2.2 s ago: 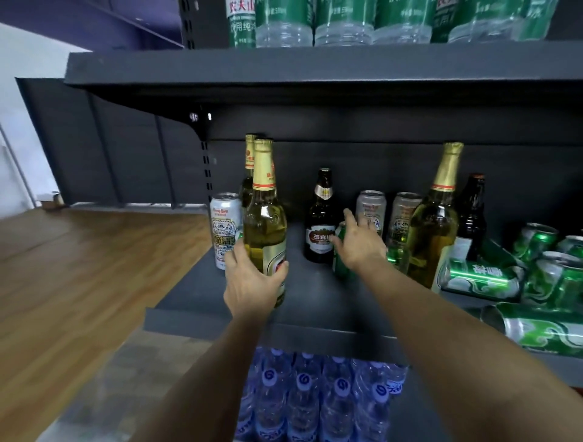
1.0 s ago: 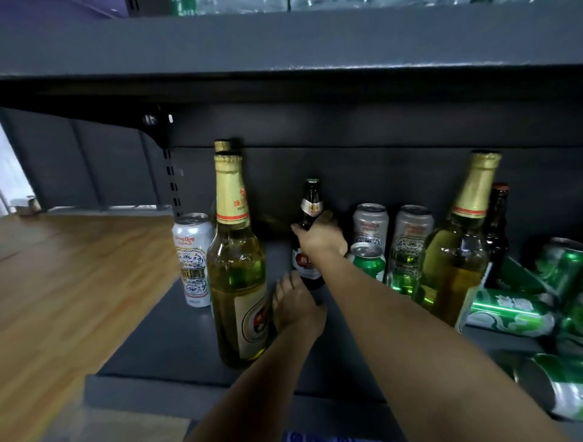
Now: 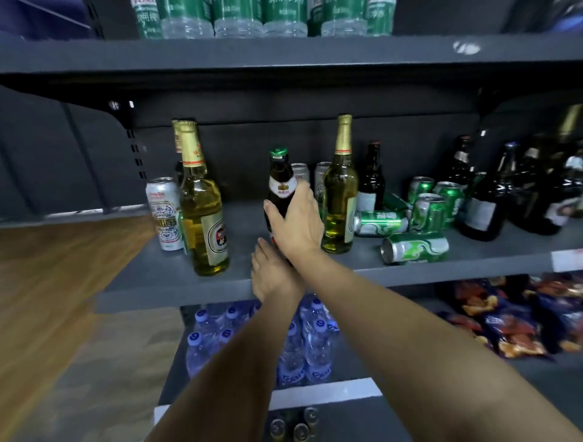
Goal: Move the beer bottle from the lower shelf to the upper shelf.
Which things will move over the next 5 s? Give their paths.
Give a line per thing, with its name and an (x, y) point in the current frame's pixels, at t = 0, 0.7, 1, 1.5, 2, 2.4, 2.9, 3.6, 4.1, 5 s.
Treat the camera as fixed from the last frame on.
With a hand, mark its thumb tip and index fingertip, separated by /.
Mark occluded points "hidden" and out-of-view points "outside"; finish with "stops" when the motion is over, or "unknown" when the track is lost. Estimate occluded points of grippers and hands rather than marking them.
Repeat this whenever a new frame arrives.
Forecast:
brown beer bottle with green cap: (281, 202) outside outside hidden outside outside outside outside outside outside
left hand: (298, 257)/(256, 236) (549, 426)/(518, 358) outside outside outside outside outside outside outside outside
right hand: (268, 198)/(291, 188) outside outside unknown

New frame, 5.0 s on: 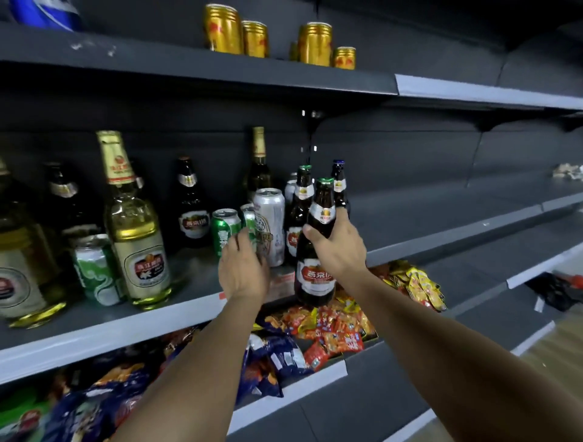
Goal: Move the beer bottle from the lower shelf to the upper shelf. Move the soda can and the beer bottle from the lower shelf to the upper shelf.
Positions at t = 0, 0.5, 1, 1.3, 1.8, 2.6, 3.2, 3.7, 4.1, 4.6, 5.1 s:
brown beer bottle with green cap: (318, 248) (217, 229) (179, 231) (174, 224) (175, 222) (176, 210) (176, 210) (176, 210) hidden hidden hidden
short green can: (226, 232) (226, 232) (226, 232) (226, 232) (221, 237) (212, 246) (217, 253) outside hidden hidden hidden
tall silver beer can: (270, 227) (270, 227) (270, 227) (270, 227) (270, 227) (247, 243) (245, 239) (139, 409) outside hidden hidden
left hand: (259, 255)/(244, 230) (197, 245)/(193, 242) (207, 259)/(171, 244) (221, 260)/(195, 240) (230, 234)/(197, 215) (226, 228)/(192, 222) (229, 233)/(196, 229) (81, 408)/outside unknown
right hand: (306, 224)/(327, 216) (200, 211)/(219, 198) (164, 219)/(185, 202) (162, 209)/(182, 197) (174, 193)/(194, 183) (242, 229)/(234, 201) (229, 213)/(232, 188) (78, 401)/(57, 342) unknown

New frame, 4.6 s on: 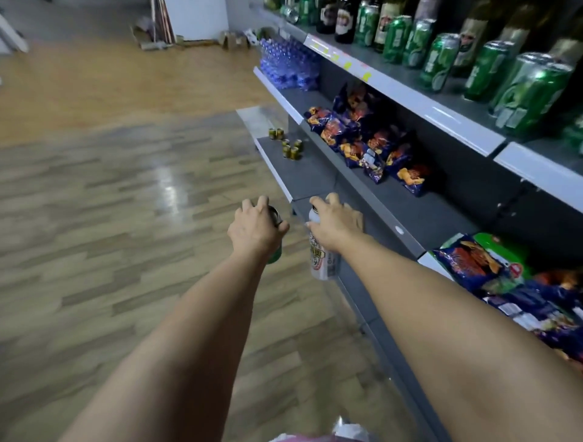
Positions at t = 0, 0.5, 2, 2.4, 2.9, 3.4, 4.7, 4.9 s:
short green can: (274, 237) (274, 170) (226, 65) (228, 51) (236, 16) outside (288, 0) outside
tall silver beer can: (323, 246) (314, 171) (252, 70) (251, 54) (254, 5) outside outside outside
left hand: (283, 220)/(265, 210) (277, 149)/(264, 144) (227, 49)/(222, 48) (228, 35)/(225, 35) outside outside outside outside
right hand: (305, 217)/(313, 199) (298, 145)/(303, 135) (241, 51)/(245, 46) (240, 35)/(244, 31) outside outside outside outside

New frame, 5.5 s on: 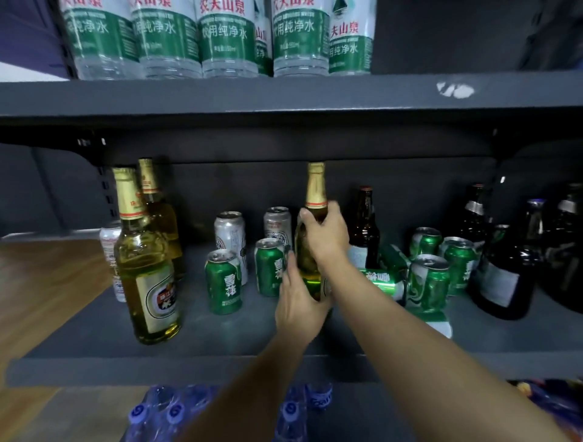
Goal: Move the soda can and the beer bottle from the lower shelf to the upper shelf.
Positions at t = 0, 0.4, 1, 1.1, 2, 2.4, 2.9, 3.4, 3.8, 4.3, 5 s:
tall yellow beer bottle with gold foil: (314, 242) (271, 241) (273, 252) (273, 252) (273, 252) (273, 252) hidden hidden hidden hidden hidden
brown beer bottle with orange cap: (362, 232) (362, 232) (362, 232) (363, 234) (415, 193) outside outside hidden hidden hidden hidden
left hand: (334, 289)/(292, 247) (291, 278)/(253, 251) (356, 266)/(351, 249) (362, 266)/(353, 250) (386, 247)/(380, 230) (495, 274)/(501, 261) outside unknown
right hand: (301, 207)/(314, 212) (256, 211)/(270, 210) (347, 213)/(385, 205) (341, 222)/(376, 214) (390, 200)/(430, 187) (563, 216)/outside unknown

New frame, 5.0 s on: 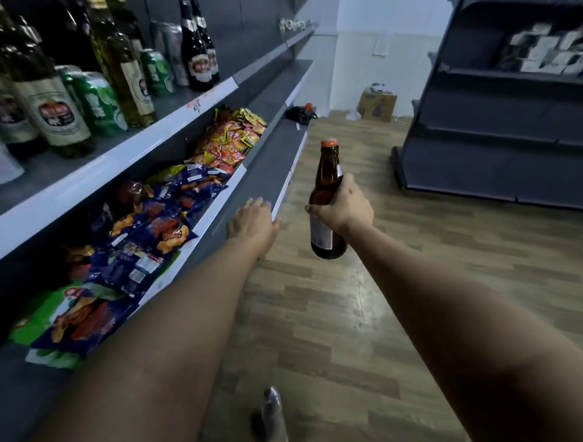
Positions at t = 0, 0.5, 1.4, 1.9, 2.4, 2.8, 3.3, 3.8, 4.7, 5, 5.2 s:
brown beer bottle with orange cap: (328, 202) (292, 116) (218, 28) (164, 41) (159, 40) (170, 33) stops
short green can: (158, 72) (158, 72) (158, 72) (158, 72) (158, 72) (158, 72) (165, 72) (170, 78) (179, 74) (189, 80) (194, 113)
brown beer bottle with green cap: (196, 50) (196, 50) (196, 50) (196, 50) (196, 50) (196, 50) (200, 37) (170, 17) outside stops
tall silver beer can: (177, 55) (177, 55) (177, 55) (177, 55) (177, 55) (177, 55) (177, 55) (177, 55) (185, 63) (193, 62) (199, 80)
left hand: (277, 213)/(265, 198) (258, 133)/(247, 127) (187, 86)/(162, 72) (167, 85)/(135, 77) (163, 81)/(139, 66) (174, 56)/(145, 29) (178, 64)/(152, 54) (181, 68)/(165, 61) (188, 59)/(168, 50) (195, 59)/(176, 55) (194, 89)/(186, 90)
right hand: (306, 202)/(335, 187) (278, 123)/(299, 113) (193, 42)/(202, 33) (142, 60)/(154, 49) (136, 35)/(135, 21) (179, 13)/(188, 6) (173, 36)/(181, 29) (129, 39)/(136, 32) (179, 46)/(178, 29) (190, 43)/(175, 19) (199, 61)/(176, 36)

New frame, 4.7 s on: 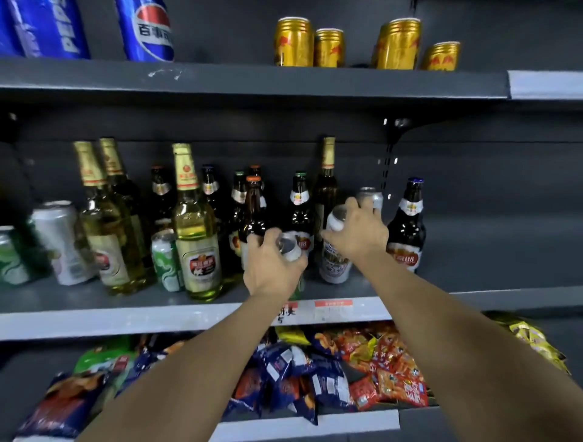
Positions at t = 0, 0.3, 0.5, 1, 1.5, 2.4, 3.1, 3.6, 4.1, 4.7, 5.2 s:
short green can: (291, 262) (238, 290) (133, 353) hidden hidden hidden hidden outside outside outside outside
tall silver beer can: (337, 248) (288, 266) (196, 314) outside hidden outside outside outside outside outside outside
left hand: (304, 253)/(282, 233) (247, 269)/(217, 256) (146, 322)/(100, 323) unknown
right hand: (322, 231)/(346, 209) (262, 246)/(282, 209) (156, 295)/(178, 244) outside unknown

